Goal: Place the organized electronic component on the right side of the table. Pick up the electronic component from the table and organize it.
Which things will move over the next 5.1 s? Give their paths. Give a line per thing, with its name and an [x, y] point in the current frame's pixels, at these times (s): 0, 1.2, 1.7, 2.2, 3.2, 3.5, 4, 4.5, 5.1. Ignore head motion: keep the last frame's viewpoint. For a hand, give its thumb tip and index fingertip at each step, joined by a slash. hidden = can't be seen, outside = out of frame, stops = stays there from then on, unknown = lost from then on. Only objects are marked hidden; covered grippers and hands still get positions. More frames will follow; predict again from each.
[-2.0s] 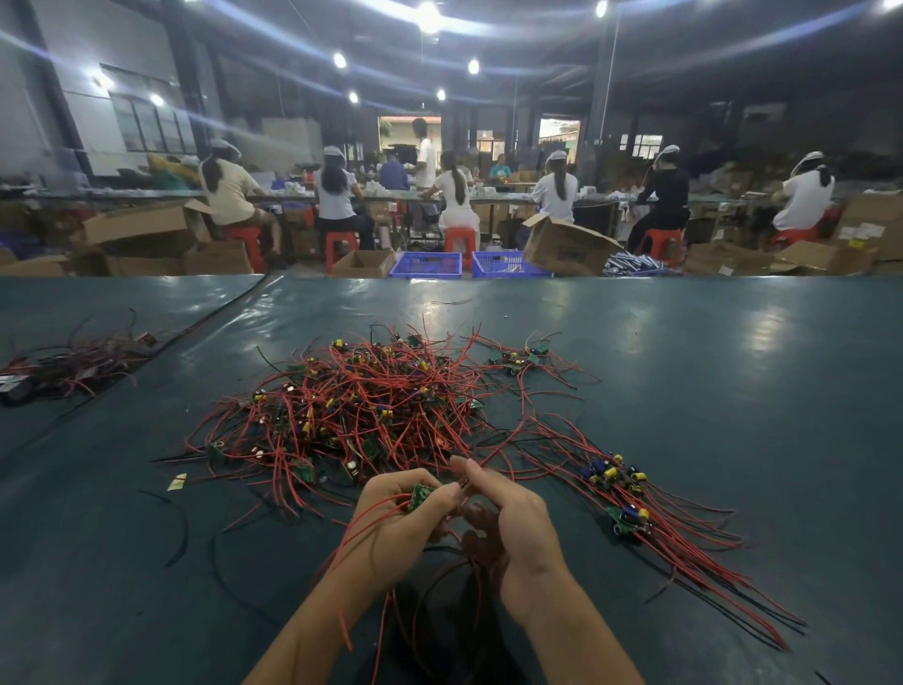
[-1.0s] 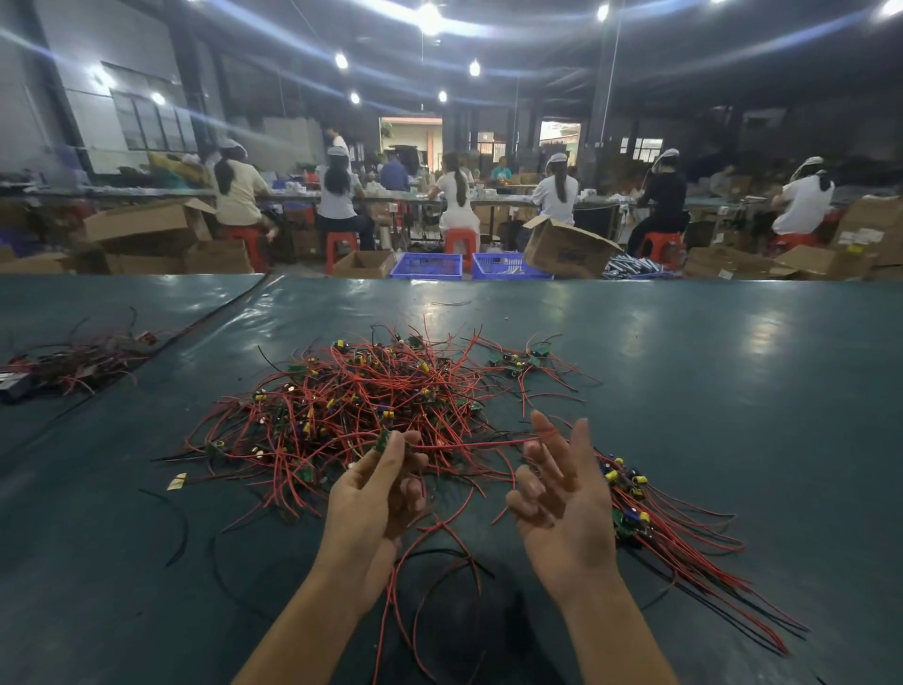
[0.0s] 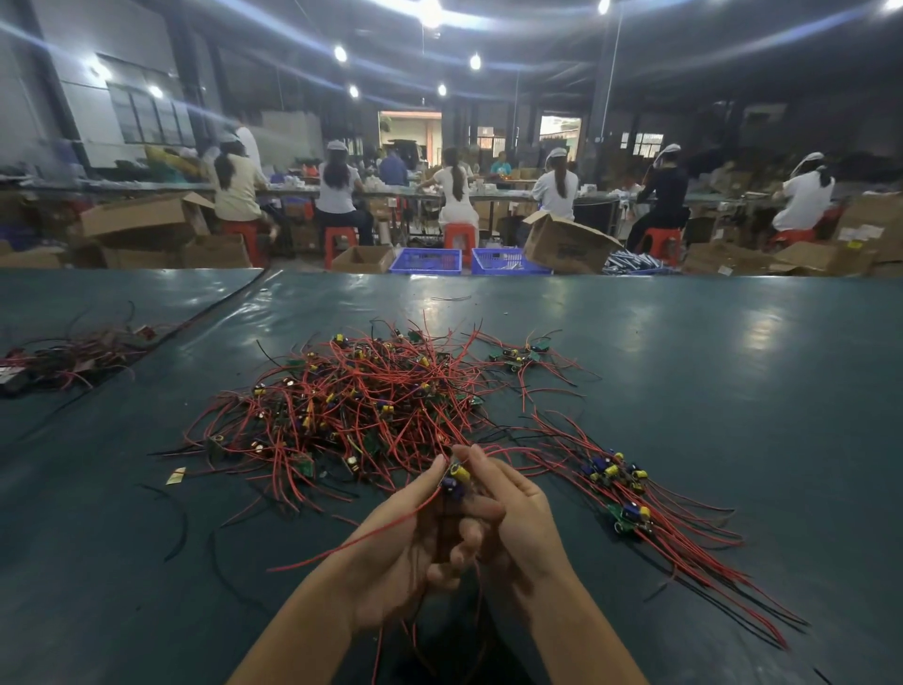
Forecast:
small circuit board with red and black wires: [456, 479] [432, 486] [431, 489] [431, 492] [425, 494] [426, 494] [419, 492] [408, 483] [483, 461]
right hand: [459, 452]/[440, 460] [450, 465]/[428, 472] [457, 469]/[441, 471] [471, 467]/[459, 470] [481, 460]/[457, 461] [495, 446]/[485, 439] [526, 440]/[517, 433] [454, 450]/[434, 475] [517, 434]/[502, 449]

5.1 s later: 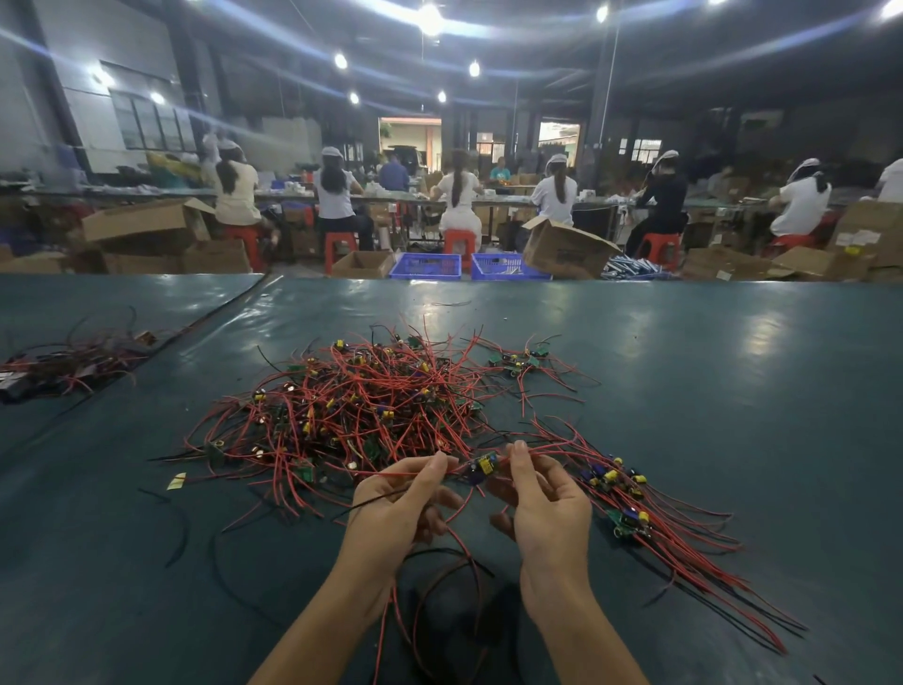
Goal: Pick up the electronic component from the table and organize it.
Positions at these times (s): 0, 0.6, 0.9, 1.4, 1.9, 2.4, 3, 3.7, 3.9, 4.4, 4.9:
small circuit board with red and black wires: [483, 466] [558, 444] [574, 467] stops
small circuit board with red and black wires: [351, 468] [351, 468] [351, 468] [351, 468] [351, 468] [353, 470] [386, 468] [413, 452] [404, 448] [425, 462] [438, 466]
left hand: [444, 456]/[463, 465] [421, 450]/[425, 421] [422, 453]/[440, 433] [409, 454]/[425, 444] [415, 503]/[407, 466] [381, 484]/[371, 449] [403, 472]/[394, 452] [408, 451]/[390, 428] [397, 450]/[391, 437] [406, 453]/[406, 435] [423, 460]/[424, 440]
right hand: [516, 440]/[501, 454] [571, 442]/[570, 445] [589, 446]/[595, 450] [574, 442]/[603, 411] [447, 505]/[439, 489] [457, 496]/[452, 491] [452, 491]/[446, 493] [464, 464]/[461, 476] [464, 462]/[468, 470] [437, 467]/[415, 490] [457, 460]/[452, 461]

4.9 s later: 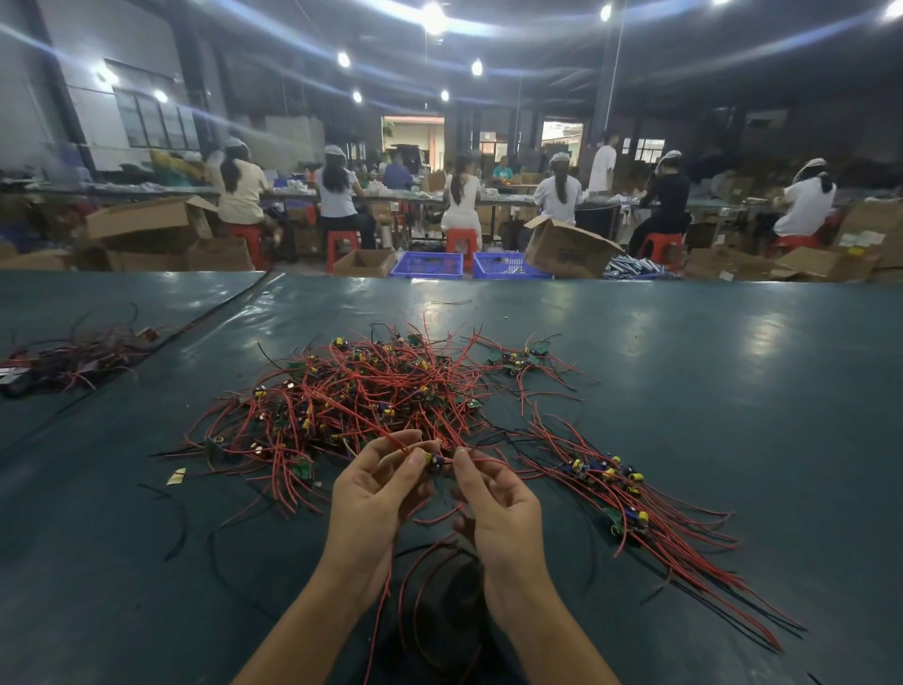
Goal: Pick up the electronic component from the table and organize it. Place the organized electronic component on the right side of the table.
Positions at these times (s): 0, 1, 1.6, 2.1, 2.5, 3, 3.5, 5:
small circuit board with red and black wires: [435, 462] [407, 487] [425, 502] [414, 496] [411, 497] [414, 501] [421, 505] [436, 480]
left hand: [421, 457]/[422, 437] [438, 478]/[424, 497] [462, 494]/[462, 515] [446, 478]/[449, 514] [447, 479]/[444, 515] [450, 486]/[444, 524] [459, 494]/[447, 529] [419, 444]/[454, 466]
right hand: [454, 457]/[450, 458] [465, 465]/[467, 464] [482, 451]/[487, 474] [485, 450]/[481, 454] [447, 472]/[434, 485] [470, 467]/[459, 456] [500, 453]/[493, 434] [469, 451]/[451, 456]

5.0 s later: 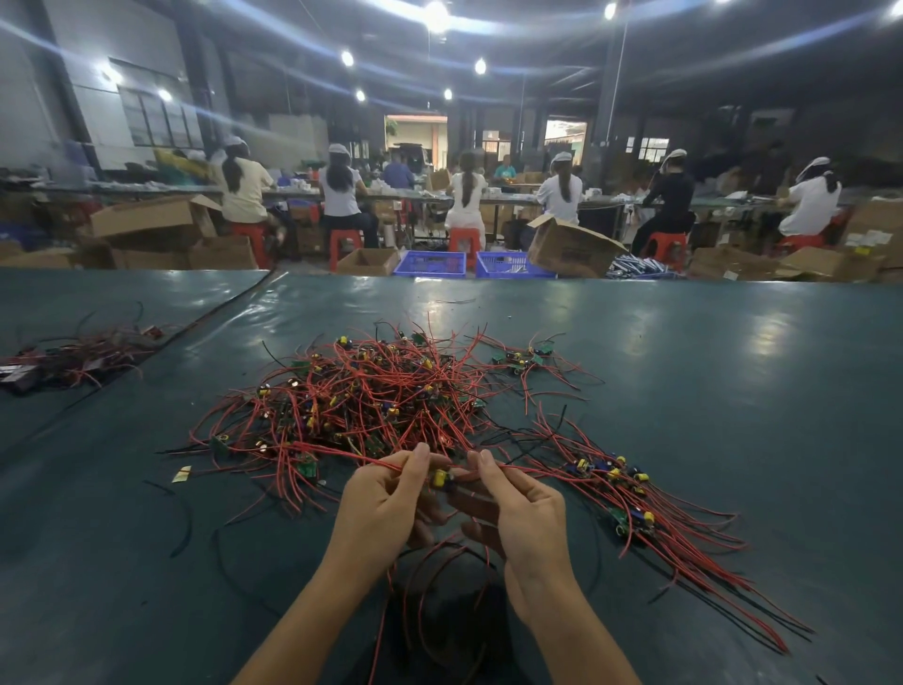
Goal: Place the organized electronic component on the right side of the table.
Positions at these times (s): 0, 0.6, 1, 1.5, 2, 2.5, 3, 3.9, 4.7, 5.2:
small circuit board with red and black wires: [442, 479] [477, 455] [456, 462] [420, 475] [446, 458] [520, 439] [590, 445] hidden [605, 456] [605, 456]
small circuit board with red and black wires: [306, 466] [306, 466] [306, 466] [306, 466] [306, 466] [306, 466] [306, 466] [306, 466] [301, 466] [359, 453]
left hand: [423, 442]/[459, 465] [367, 422]/[412, 448] [370, 419]/[427, 443] [456, 459]/[458, 510] [445, 451]/[477, 475] [404, 436]/[430, 443] [406, 440]/[438, 464] [406, 440]/[438, 467] [313, 465]/[293, 452] [361, 453]/[366, 450]
right hand: [474, 450]/[456, 455] [507, 443]/[493, 444] [488, 444]/[468, 446] [489, 447]/[475, 448] [445, 467]/[427, 475] [534, 437]/[518, 444] [609, 439]/[597, 452] [569, 413]/[589, 397] [444, 483]/[448, 456] [431, 474]/[435, 454]

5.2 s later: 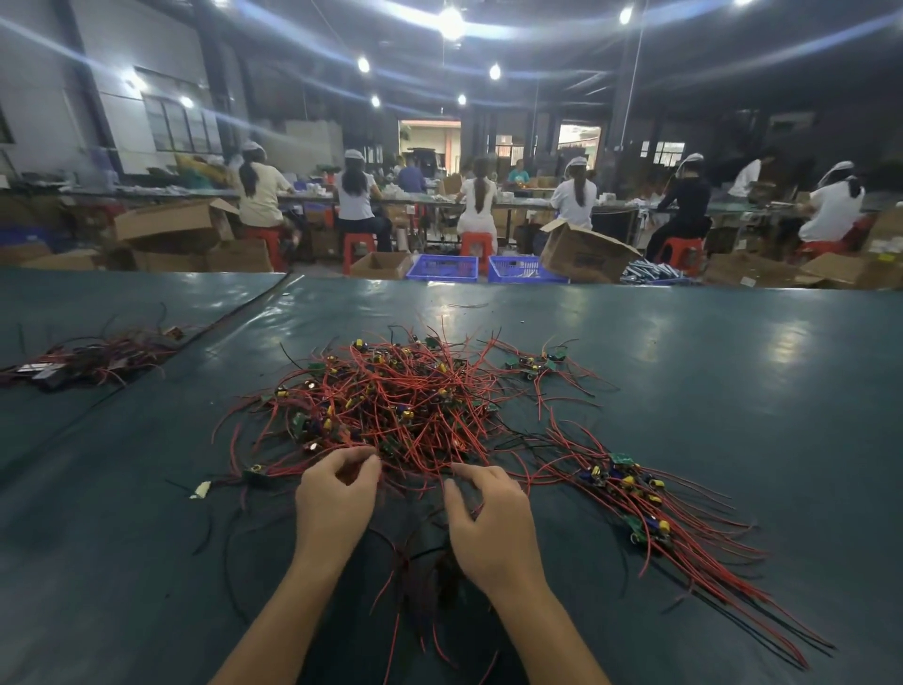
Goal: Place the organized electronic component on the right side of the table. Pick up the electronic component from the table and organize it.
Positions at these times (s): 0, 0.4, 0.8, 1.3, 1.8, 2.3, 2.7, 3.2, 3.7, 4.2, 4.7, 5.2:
small circuit board with red and black wires: [375, 455] [431, 447] [439, 437] [448, 438] [454, 439] [451, 469] [448, 473] [446, 479] [452, 476] [443, 472] [423, 478] [421, 482]
left hand: [376, 455]/[382, 452] [429, 456]/[451, 488] [433, 453]/[429, 478] [446, 462]/[435, 454] [423, 468]/[439, 434] [444, 453]/[450, 447] [448, 456]/[453, 487] [455, 459]/[462, 486] [456, 460]/[461, 490] [445, 459]/[453, 486] [449, 468]/[448, 497] [452, 478]/[449, 506]
right hand: [446, 477]/[449, 457] [442, 465]/[435, 457] [453, 466]/[456, 445] [465, 457]/[453, 440] [465, 453]/[463, 443] [451, 476]/[446, 465] [447, 461]/[439, 457] [446, 470]/[423, 472] [452, 460]/[437, 467] [444, 464]/[434, 465] [449, 465]/[436, 462] [490, 448]/[480, 452]

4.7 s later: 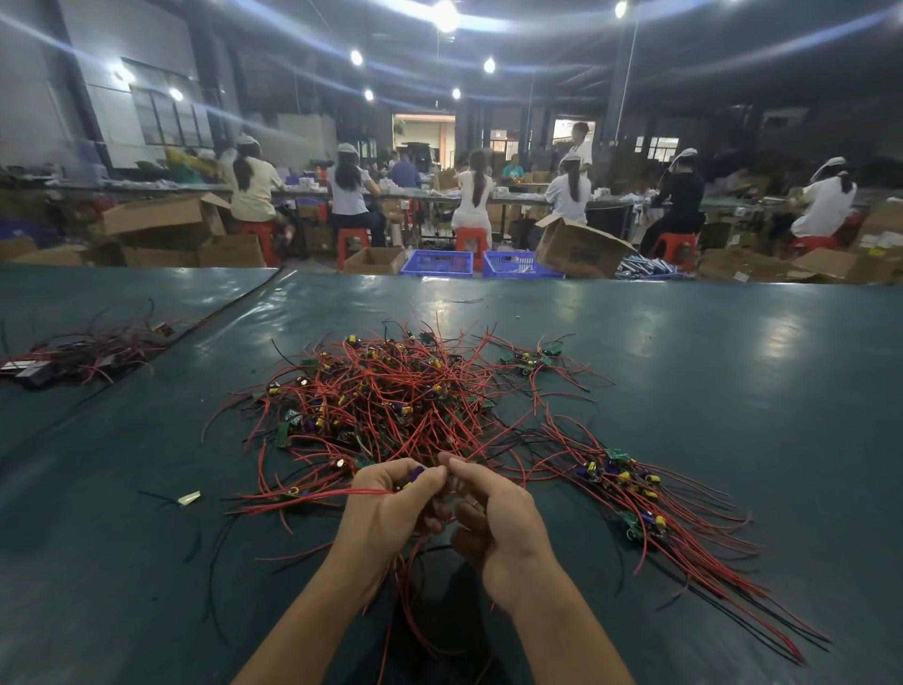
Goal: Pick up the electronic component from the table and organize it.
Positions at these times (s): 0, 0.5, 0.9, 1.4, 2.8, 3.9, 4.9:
small circuit board with red and black wires: [418, 476] [415, 481] [417, 482] [433, 470] [455, 453] [490, 448] [622, 460]
left hand: [443, 466]/[443, 494] [447, 475]/[444, 504] [448, 480]/[443, 512] [439, 446]/[457, 468] [398, 437]/[394, 446] [379, 421]/[400, 440] [374, 430]/[399, 442]
right hand: [444, 462]/[430, 459] [485, 445]/[475, 449] [513, 449]/[511, 426] [485, 424]/[466, 453] [456, 439]/[456, 462] [492, 431]/[493, 457] [593, 451]/[602, 459]

